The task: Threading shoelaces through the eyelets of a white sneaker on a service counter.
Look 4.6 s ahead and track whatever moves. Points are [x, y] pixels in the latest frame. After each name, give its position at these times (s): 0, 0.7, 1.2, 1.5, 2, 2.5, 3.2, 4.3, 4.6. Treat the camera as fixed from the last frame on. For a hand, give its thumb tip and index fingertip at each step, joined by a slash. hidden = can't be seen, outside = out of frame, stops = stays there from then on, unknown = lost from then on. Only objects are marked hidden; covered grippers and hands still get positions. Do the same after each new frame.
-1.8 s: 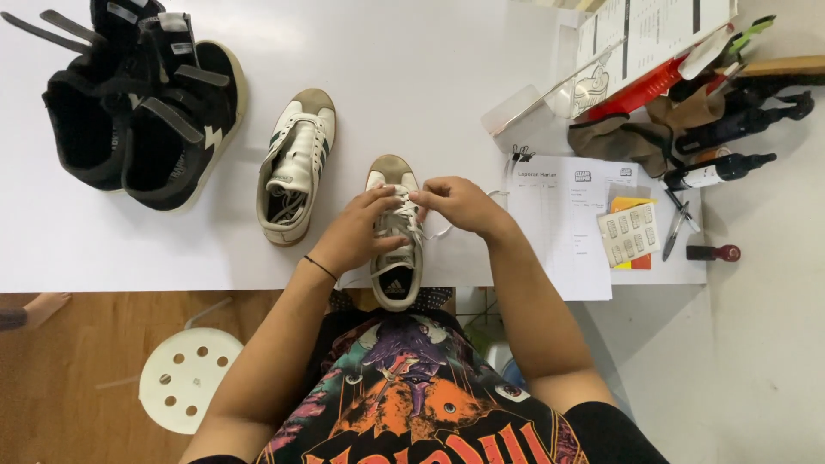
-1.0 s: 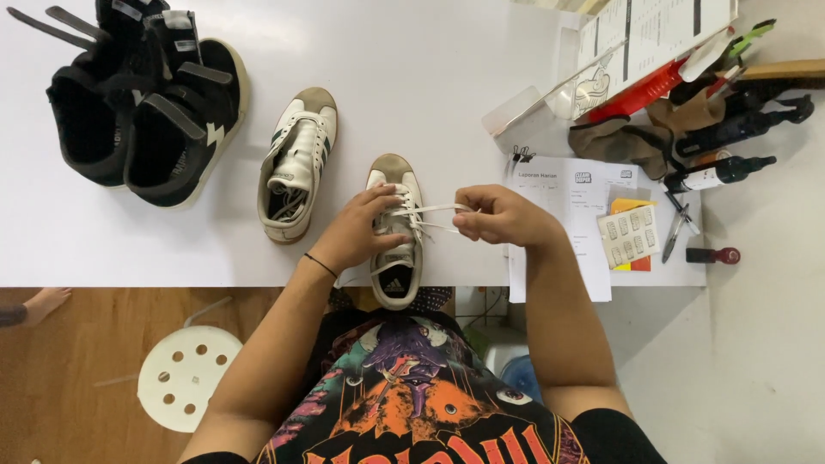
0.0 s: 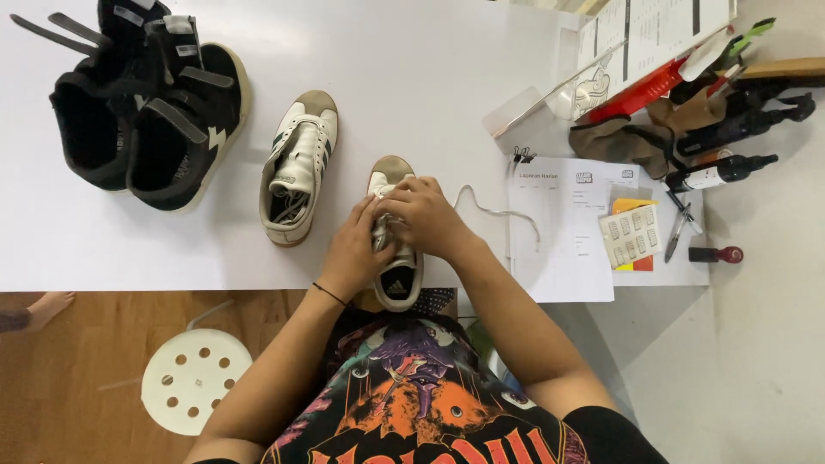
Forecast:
white shoelace: [432, 209] [397, 205] [395, 206] [410, 198] [452, 194] [418, 201] [413, 204] [409, 212] [401, 214]
left hand: [395, 243]/[381, 198] [400, 245]/[380, 203] [399, 245]/[381, 205] [406, 240]/[382, 200] [394, 249]/[382, 203] [396, 248]/[383, 203] [392, 217]/[383, 214] [393, 221]/[373, 180] [360, 188]/[369, 185]
right hand: [387, 223]/[380, 211] [385, 218]/[387, 216] [385, 214]/[384, 217] [436, 145]/[437, 149] [537, 148]/[539, 146] [391, 218]/[382, 208] [408, 227]/[424, 195] [410, 243]/[412, 211] [407, 245]/[411, 211]

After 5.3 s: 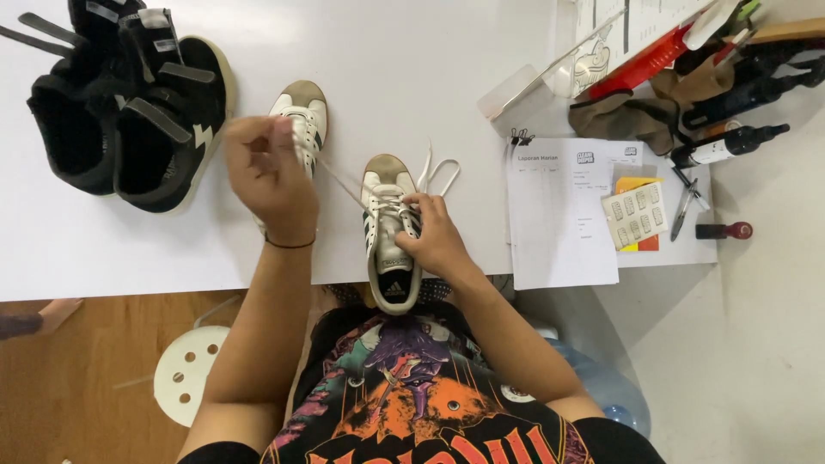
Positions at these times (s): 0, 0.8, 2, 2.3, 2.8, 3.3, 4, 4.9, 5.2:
white shoelace: [374, 204] [389, 200] [407, 193] [391, 188] [395, 170] [418, 153] [392, 201] [389, 194] [398, 189]
left hand: [282, 118]/[280, 126] [366, 167]/[379, 161] [424, 219]/[423, 202] [403, 174]/[401, 178] [397, 176]/[400, 174] [406, 230]/[412, 186] [378, 202]/[378, 199] [386, 177]/[385, 173] [403, 214]/[405, 198]
right hand: [400, 239]/[403, 204] [402, 221]/[406, 220] [410, 184]/[411, 185] [396, 209]/[403, 199] [411, 181]/[426, 168] [503, 143]/[491, 153] [405, 213]/[403, 202] [404, 208]/[406, 200] [406, 181]/[406, 178]

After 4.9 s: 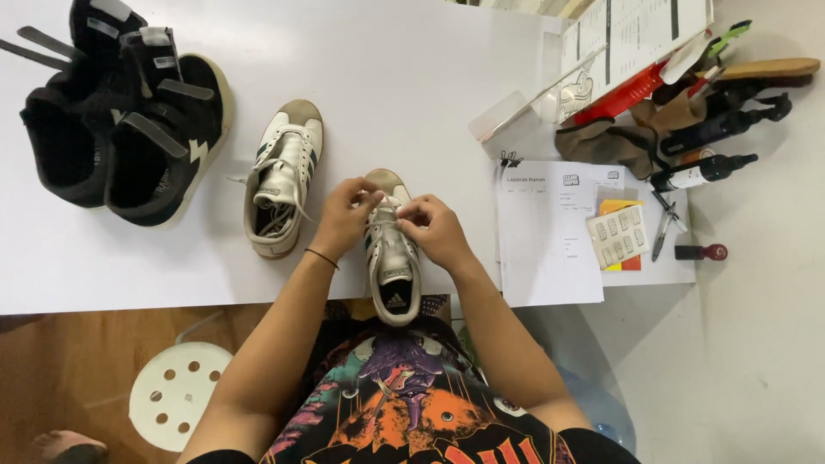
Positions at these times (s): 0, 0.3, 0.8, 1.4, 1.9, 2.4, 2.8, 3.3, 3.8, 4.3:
white shoelace: [383, 210] [393, 205] [387, 204] [379, 193] [397, 184] [395, 210] [392, 208] [388, 213] [386, 211] [381, 203]
left hand: [380, 193]/[379, 190] [397, 230]/[399, 215] [384, 205]/[395, 195] [388, 187]/[389, 181] [396, 171]/[394, 163] [418, 311]/[430, 303] [377, 219]/[384, 210] [396, 209]/[395, 209] [368, 227]/[380, 217] [373, 205]/[383, 191]
right hand: [397, 224]/[400, 217] [401, 198]/[401, 194] [401, 214]/[402, 213] [400, 220]/[401, 219] [410, 187]/[418, 176] [402, 214]/[392, 212] [401, 209]/[403, 206] [379, 231]/[391, 214] [388, 208]/[386, 204] [372, 221]/[379, 217]

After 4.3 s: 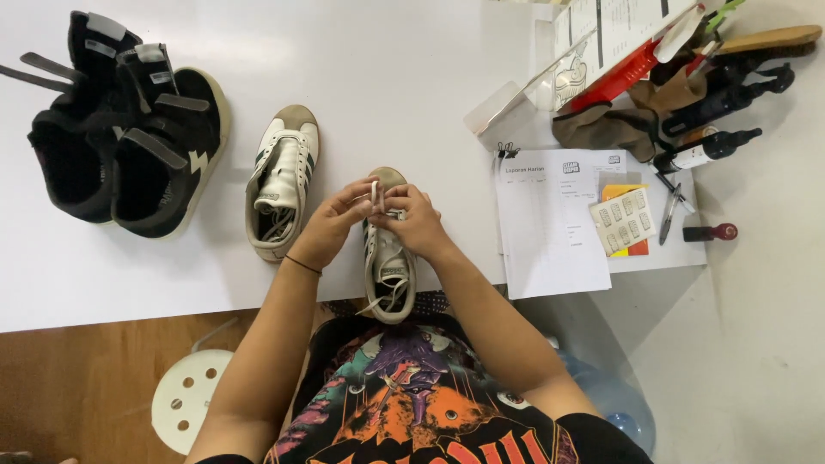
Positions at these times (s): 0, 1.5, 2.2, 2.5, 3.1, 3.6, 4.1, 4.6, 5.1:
white shoelace: [378, 201] [408, 187] [402, 196] [372, 212] [380, 209] stops
left hand: [370, 203]/[379, 188] [395, 230]/[394, 225] [351, 224]/[341, 223] [353, 213]/[344, 219] [376, 208]/[370, 219] [360, 206]/[357, 216] [355, 207]/[341, 226] [360, 204]/[343, 217] [309, 191]/[302, 207]
right hand: [369, 219]/[377, 215] [446, 153]/[440, 212] [410, 198]/[432, 197] [368, 218]/[372, 213] [386, 207]/[395, 223] [385, 209]/[395, 219] [387, 206]/[412, 220] [400, 187]/[407, 203] [430, 191]/[424, 208]

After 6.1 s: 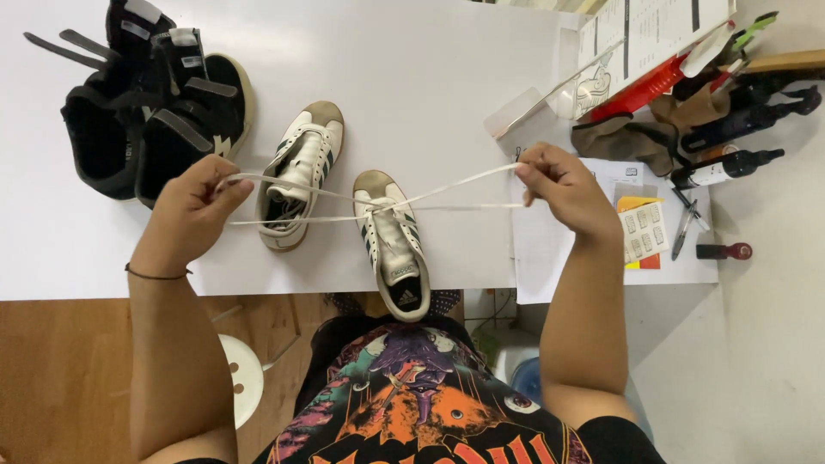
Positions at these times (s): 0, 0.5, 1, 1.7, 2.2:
white shoelace: [387, 208] [379, 206] [375, 235] [375, 207] [368, 146]
left hand: [245, 183]/[234, 195] [229, 192]/[226, 207] [327, 300]/[340, 294] [373, 219]/[375, 192] [382, 220]/[380, 173]
right hand: [520, 166]/[526, 177] [512, 167]/[529, 181] [384, 194]/[385, 191] [379, 192]/[369, 183] outside

